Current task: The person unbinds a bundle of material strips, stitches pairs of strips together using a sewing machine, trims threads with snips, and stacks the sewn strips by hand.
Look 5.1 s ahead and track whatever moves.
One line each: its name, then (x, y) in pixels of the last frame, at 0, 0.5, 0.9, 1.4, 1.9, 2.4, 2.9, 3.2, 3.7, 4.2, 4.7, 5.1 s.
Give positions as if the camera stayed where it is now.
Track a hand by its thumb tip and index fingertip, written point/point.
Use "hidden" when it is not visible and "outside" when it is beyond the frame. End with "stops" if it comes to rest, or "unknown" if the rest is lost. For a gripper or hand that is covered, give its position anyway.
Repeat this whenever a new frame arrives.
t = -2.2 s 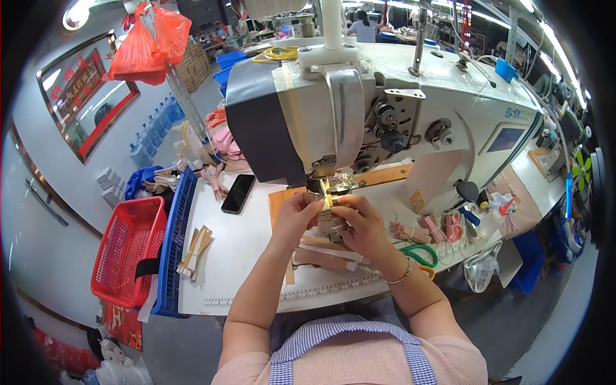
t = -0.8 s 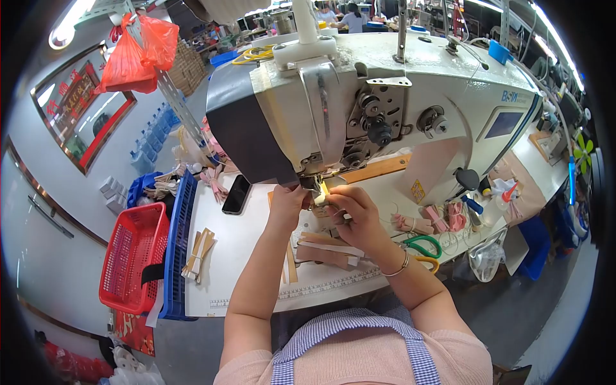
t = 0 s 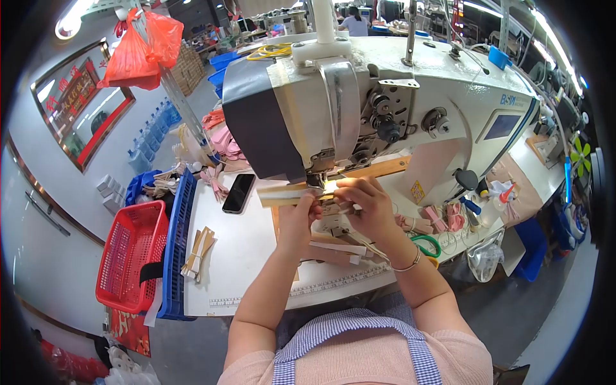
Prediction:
tan and white strip pair: (292, 194) (290, 196) (288, 193) (288, 191) (326, 224) (335, 217) (333, 204) (333, 199) (326, 181) (304, 216) (285, 246) (277, 252)
thread snips: (350, 208) (349, 200) (346, 198) (344, 195) (368, 201) (351, 232) (348, 219) (349, 221) (347, 218) (339, 250) (351, 237) (366, 240)
bundle of tan and white strips: (335, 251) (335, 251) (335, 251) (335, 251) (335, 251) (335, 251) (335, 251) (335, 251) (335, 251) (315, 247) (319, 233) (334, 251)
left hand: (311, 190)/(315, 190) (314, 192)/(313, 188) (313, 193)/(316, 192) (312, 188)/(318, 195) (320, 215)/(321, 205) (323, 216)/(328, 207) (321, 211)/(326, 199) (323, 221)/(330, 212) (310, 196)/(312, 190) (300, 167)/(298, 162) (291, 244)/(283, 233) (333, 245)/(331, 242)
right hand: (347, 202)/(343, 192) (341, 193)/(339, 187) (335, 193)/(337, 184) (337, 193)/(338, 184) (354, 192)/(359, 189) (338, 234)/(334, 242) (333, 219)/(336, 233) (336, 222)/(331, 235) (337, 209)/(329, 218) (340, 254)/(336, 247) (344, 244)/(343, 232) (356, 249)/(357, 235)

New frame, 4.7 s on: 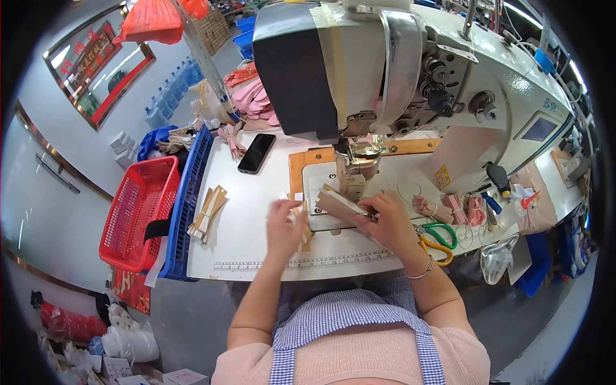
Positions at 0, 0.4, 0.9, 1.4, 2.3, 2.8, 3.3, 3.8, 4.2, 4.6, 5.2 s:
thread snips: (372, 215) (387, 220) (405, 203) (376, 220) (377, 227) (457, 191) (397, 217) (394, 230) (391, 241) (393, 236) (396, 228)
bundle of tan and white strips: (343, 206) (358, 226) (356, 220) (349, 224) (345, 222) (344, 222) (355, 203) (336, 218) (351, 226) (347, 227) (354, 236)
tan and white strip pair: hidden hidden hidden hidden hidden hidden hidden hidden hidden (344, 219) (366, 205)
tan and white strip pair: hidden hidden hidden hidden (350, 211) (423, 157) (417, 184) stops
tan strip: hidden hidden hidden hidden hidden hidden (376, 194) (410, 189) (361, 230) (468, 184) (404, 197)
narrow white strip: hidden hidden (391, 182) (365, 205) (416, 213) stops
tan and white strip pair: hidden (346, 212) (393, 228) stops
left hand: (307, 213)/(300, 200) (352, 220)/(350, 216) (344, 220)/(333, 203) (338, 226)/(319, 203) (348, 233)/(339, 214) (345, 239)/(340, 221) (368, 230)/(361, 213) (347, 239)/(349, 231) (356, 255)/(357, 246) (349, 248)/(342, 228) (349, 206)/(355, 193)
right hand: (364, 220)/(365, 207) (375, 228)/(378, 213) (391, 207)/(394, 202) (369, 228)/(371, 221) (369, 231)/(370, 225) (441, 184)/(443, 179) (384, 220)/(383, 219) (418, 216)/(418, 211) (378, 250)/(378, 245) (459, 213)/(458, 209) (379, 236)/(380, 230)

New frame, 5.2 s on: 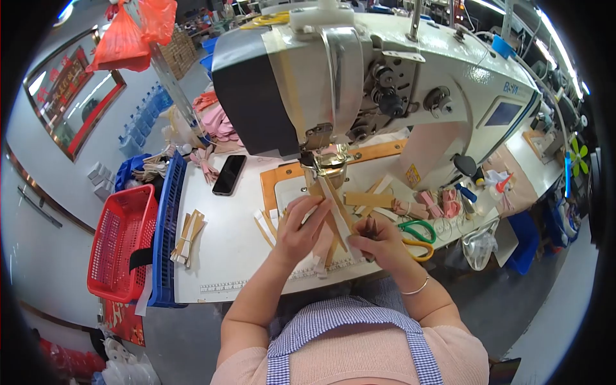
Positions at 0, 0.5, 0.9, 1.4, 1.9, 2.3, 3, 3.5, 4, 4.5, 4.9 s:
thread snips: (370, 229) (357, 215) (353, 226) (346, 201) (351, 201) hidden hidden (365, 185) (348, 181) (343, 171) (339, 166)
tan and white strip pair: (337, 212) (332, 210) (330, 205) (326, 188) (322, 182) (321, 178) (317, 170) (320, 170) (279, 179) (277, 176) (279, 183)
left hand: (321, 215)/(324, 201) (317, 194)/(322, 183) (316, 205)/(322, 194) (314, 196)/(322, 185) (310, 185)/(313, 189) (312, 185)/(312, 190) (305, 171)/(304, 174) (302, 155)/(303, 159) (306, 176)/(301, 169) (303, 170)/(303, 166) (306, 173)/(297, 165)
right hand: (354, 240)/(354, 234) (339, 226)/(340, 224) (335, 234)/(335, 237) (329, 205)/(329, 211) (331, 201)/(334, 191) (337, 203)/(330, 187) (332, 190)/(327, 175) (365, 157)/(362, 153) (337, 176)/(336, 165) (337, 167)/(333, 160) (336, 166)/(333, 158)

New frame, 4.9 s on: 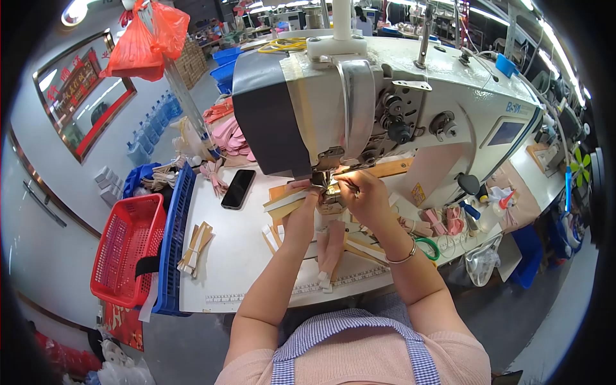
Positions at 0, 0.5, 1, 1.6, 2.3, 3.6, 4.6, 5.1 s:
thread snips: (348, 185) (374, 199) (356, 227) (351, 209) (390, 214) hidden (354, 219) (359, 244)
tan and white strip pair: (290, 199) (337, 221) (337, 212) (334, 192) (329, 176) (282, 249) hidden hidden
tan and white strip pair: (390, 203) (390, 203) (390, 203) (390, 203) (390, 203) (377, 220) (341, 227) (336, 217)
tan strip: (389, 215) (389, 215) (389, 215) (389, 215) (369, 217) (335, 261) (343, 267) (343, 267)
left hand: (316, 191)/(307, 182) (321, 213)/(326, 206) (323, 212)/(329, 203) (318, 208)/(326, 203) (309, 167)/(313, 163) (326, 259)/(321, 244) (322, 210)/(329, 200) (324, 234)/(331, 226)
right hand: (345, 184)/(343, 177) (357, 197)/(362, 190) (339, 235)/(339, 241) (335, 208)/(331, 216) (379, 215)/(379, 213) (387, 216)/(383, 210) (337, 220)/(335, 226) (340, 247)/(338, 250)

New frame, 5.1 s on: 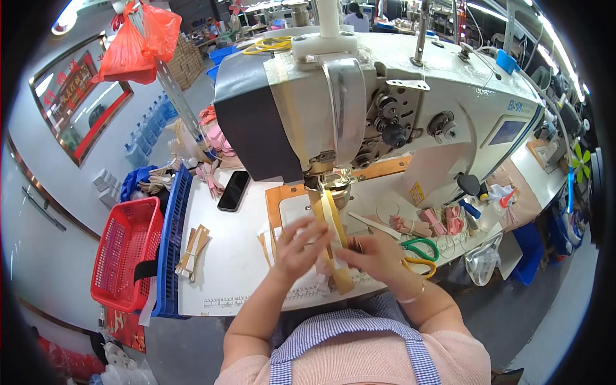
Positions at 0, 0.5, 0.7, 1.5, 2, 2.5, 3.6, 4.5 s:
thread snips: (355, 246) (350, 228) (346, 214) (344, 214) (364, 209) (350, 207) (343, 193) (344, 242)
tan and white strip pair: (330, 221) (329, 211) (328, 201) (324, 190) (325, 188) (283, 192) (281, 194) (330, 220)
left hand: (319, 237)/(327, 229) (318, 226)/(326, 218) (315, 214)/(322, 205) (309, 207)/(314, 199) (316, 176)/(317, 167) (308, 193)/(309, 190) (307, 194)/(310, 192) (324, 229)/(329, 220)
right hand: (336, 251)/(334, 253) (333, 229)/(330, 236) (330, 215)/(328, 223) (332, 204)/(325, 214) (364, 185)/(359, 177) (340, 197)/(341, 192) (337, 191)/(335, 183) (335, 244)/(333, 250)

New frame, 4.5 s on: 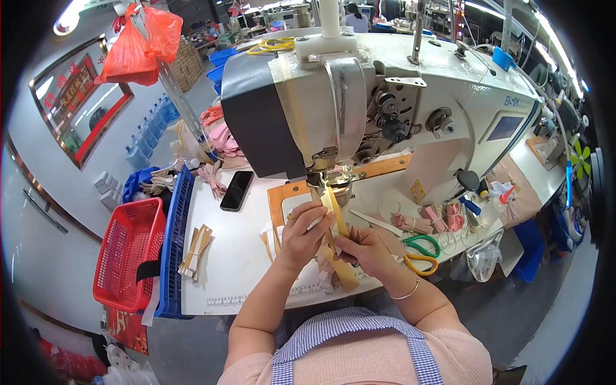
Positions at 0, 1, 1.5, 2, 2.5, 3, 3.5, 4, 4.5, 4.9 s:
thread snips: (346, 237) (346, 210) (385, 222) (391, 215) (363, 252) (353, 253) (352, 255) (349, 251) (354, 243) (365, 262)
tan and white strip pair: (333, 214) (329, 182) (328, 176) (280, 221) stops
tan strip: (344, 271) (344, 271) (344, 271) (344, 271) (339, 245) (331, 244) (324, 246) (329, 236) (335, 220) (316, 233)
narrow white strip: (375, 222) (375, 222) (366, 220) (375, 208) (347, 261) (332, 261) (322, 258) (324, 248) (335, 236) (329, 243)
left hand: (326, 225)/(332, 215) (310, 200)/(315, 193) (308, 167)/(308, 161) (296, 239)/(290, 236) (323, 239)/(324, 238) (318, 242)/(317, 239) (310, 233)/(306, 231) (316, 226)/(313, 225) (321, 205)/(316, 208) (296, 217)/(292, 218)
right hand: (338, 238)/(336, 245) (332, 207)/(325, 212) (379, 224)/(382, 216) (381, 217)/(384, 213) (350, 258)/(349, 258) (338, 261)/(338, 260) (338, 263)/(335, 268) (332, 260)/(330, 259) (334, 248)/(332, 243) (350, 268)/(347, 254)

